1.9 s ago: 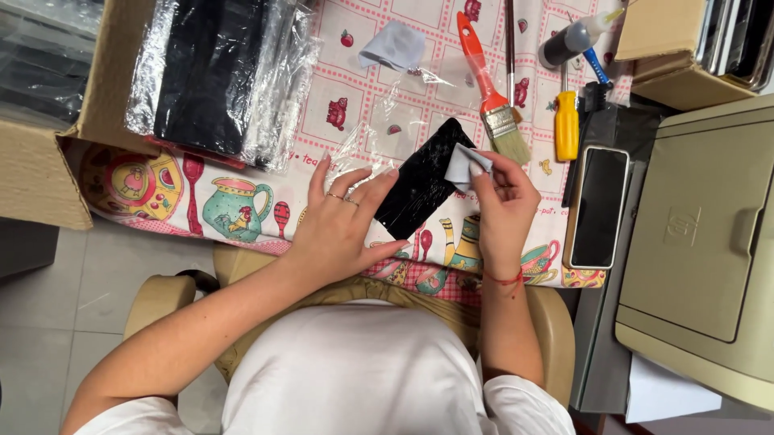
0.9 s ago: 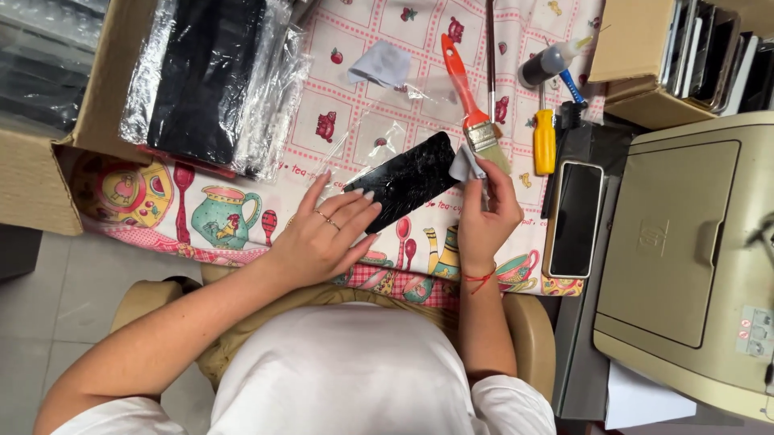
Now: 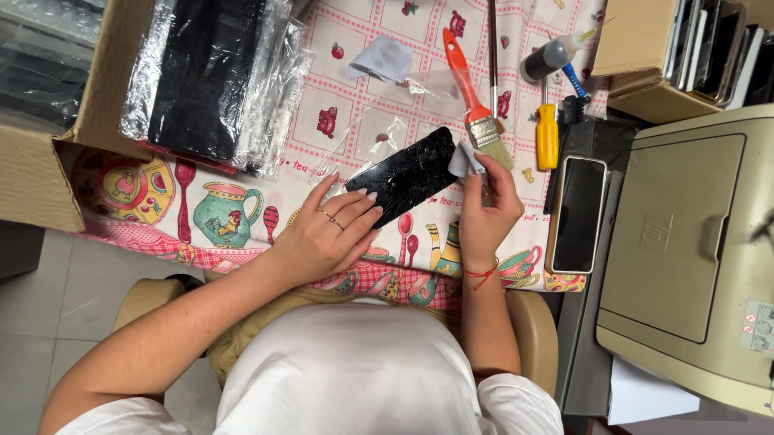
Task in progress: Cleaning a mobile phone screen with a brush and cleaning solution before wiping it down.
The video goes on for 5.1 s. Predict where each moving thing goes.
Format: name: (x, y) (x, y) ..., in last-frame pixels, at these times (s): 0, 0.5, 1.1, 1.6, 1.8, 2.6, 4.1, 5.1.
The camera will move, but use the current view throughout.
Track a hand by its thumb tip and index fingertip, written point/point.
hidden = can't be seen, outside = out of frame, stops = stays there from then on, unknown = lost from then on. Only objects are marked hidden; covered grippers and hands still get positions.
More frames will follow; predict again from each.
black phone with cracked screen: (404, 178) (403, 177) (407, 175) (409, 173) (410, 173) (404, 171) (408, 169) (423, 161)
small folded grey cleaning cloth: (466, 161) (465, 161) (471, 169) (430, 167) (394, 190) (431, 150) (369, 203) (375, 197)
left hand: (376, 230)/(383, 210) (380, 230)/(383, 209) (382, 227)/(382, 201) (386, 224)/(377, 183) (385, 224)/(377, 181) (384, 222)/(375, 181) (376, 223)/(373, 183) (382, 220)/(367, 168)
right hand: (477, 172)/(479, 154) (479, 168)/(486, 148) (486, 174)/(487, 157) (426, 192)/(413, 171) (393, 217)/(374, 199) (427, 183)/(413, 158) (368, 221)/(366, 192) (391, 225)/(409, 159)

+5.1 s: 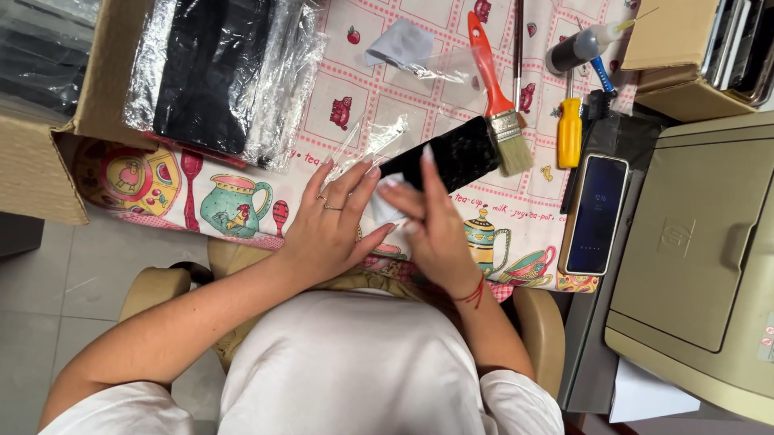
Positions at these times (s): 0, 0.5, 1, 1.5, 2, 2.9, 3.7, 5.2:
black phone with cracked screen: (439, 163) (438, 166) (441, 166) (443, 161) (439, 165) (430, 165) (424, 169) (436, 168)
small folded grey cleaning cloth: (387, 199) (456, 171) (442, 185) (410, 195) (484, 158) (451, 163) (472, 129) (445, 157)
left hand: (393, 223)/(380, 170) (395, 226)/(388, 177) (391, 218)/(387, 189) (377, 211)/(387, 188) (377, 212)/(388, 188) (392, 215)/(383, 190) stops
right hand: (405, 231)/(423, 160) (465, 198)/(492, 146) (447, 224)/(461, 163) (414, 223)/(415, 182) (488, 173)/(495, 146) (442, 185)/(451, 156) (434, 161)/(459, 124) (405, 212)/(427, 156)

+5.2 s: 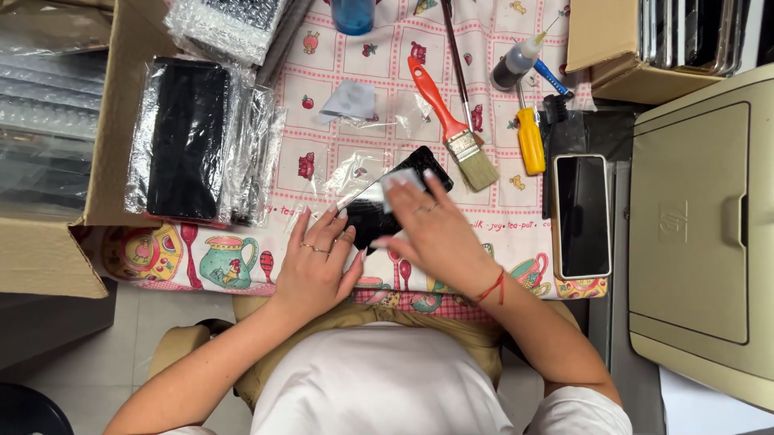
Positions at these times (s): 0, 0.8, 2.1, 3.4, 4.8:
small folded grey cleaning cloth: (400, 187) (395, 216) (378, 244) (393, 184) (359, 206)
right hand: (373, 243)/(384, 189) (371, 284)/(386, 222) (363, 316)/(365, 253) (355, 252)/(377, 185) (346, 286)/(348, 216)

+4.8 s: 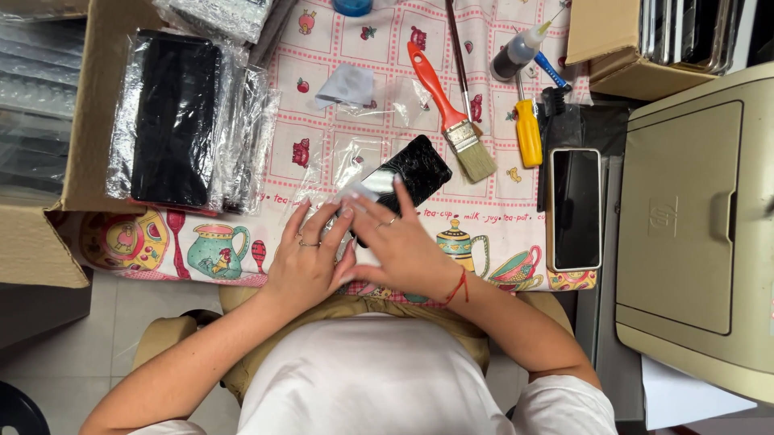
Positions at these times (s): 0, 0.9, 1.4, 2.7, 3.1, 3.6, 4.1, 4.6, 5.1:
small folded grey cleaning cloth: (356, 196) (387, 235) (356, 210) (387, 191) (371, 218) (386, 201) (389, 185) (398, 189) (407, 198)
left hand: (353, 242)/(353, 209) (354, 244)/(356, 210) (339, 242)/(351, 208) (337, 242)/(354, 207) (337, 242)/(353, 208) (337, 242)/(353, 210) (339, 242)/(354, 212) (340, 242)/(350, 211) (359, 245)/(352, 211)
right hand: (341, 277)/(344, 206) (370, 313)/(358, 239) (343, 293)/(337, 221) (360, 259)/(374, 189) (354, 306)/(350, 224) (368, 283)/(372, 203) (369, 277)/(375, 193) (379, 274)/(385, 195) (397, 258)/(397, 203)

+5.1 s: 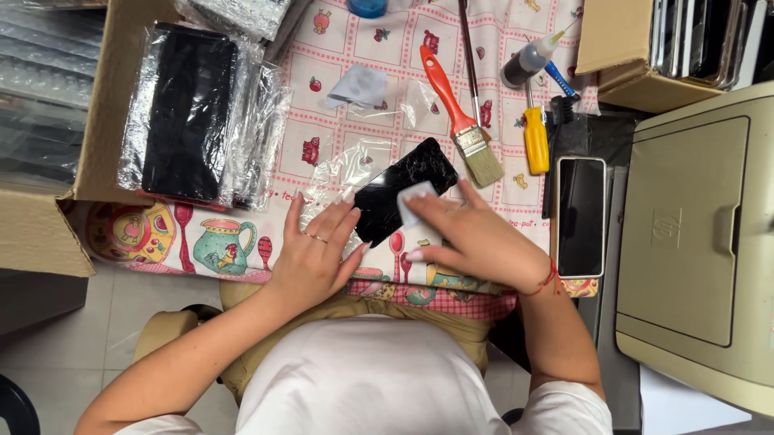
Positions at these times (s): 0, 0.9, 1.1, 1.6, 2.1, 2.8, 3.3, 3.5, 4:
small folded grey cleaning cloth: (416, 202) (390, 234) (417, 195) (418, 188) (418, 206) (370, 235) (371, 183) (367, 222) (388, 183)
left hand: (366, 247)/(362, 213) (361, 242)/(362, 213) (361, 242)/(362, 214) (359, 243)/(362, 215) (353, 242)/(362, 214) (345, 241)/(361, 212) stops
right hand: (404, 261)/(406, 207) (387, 301)/(383, 234) (400, 262)/(406, 200) (394, 256)/(403, 193) (402, 273)/(410, 212) (371, 317)/(360, 245) (352, 278)/(358, 189) (352, 320)/(346, 231) (360, 276)/(373, 183)

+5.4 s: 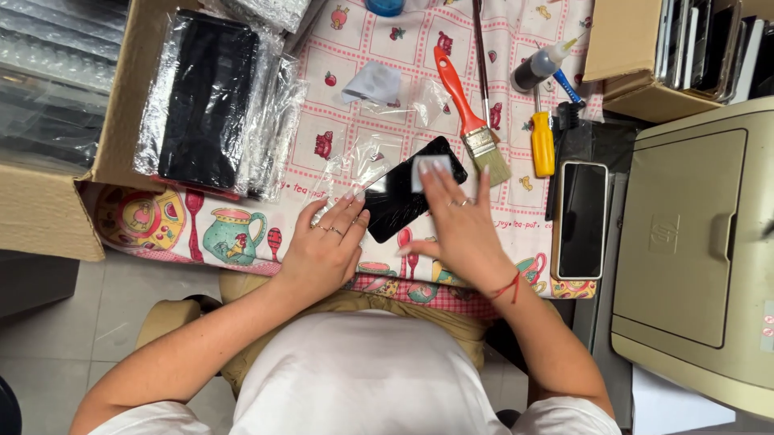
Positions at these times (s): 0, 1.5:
small folded grey cleaning cloth: (429, 172) (384, 228)
right hand: (393, 255)/(419, 168) (365, 317)/(375, 229)

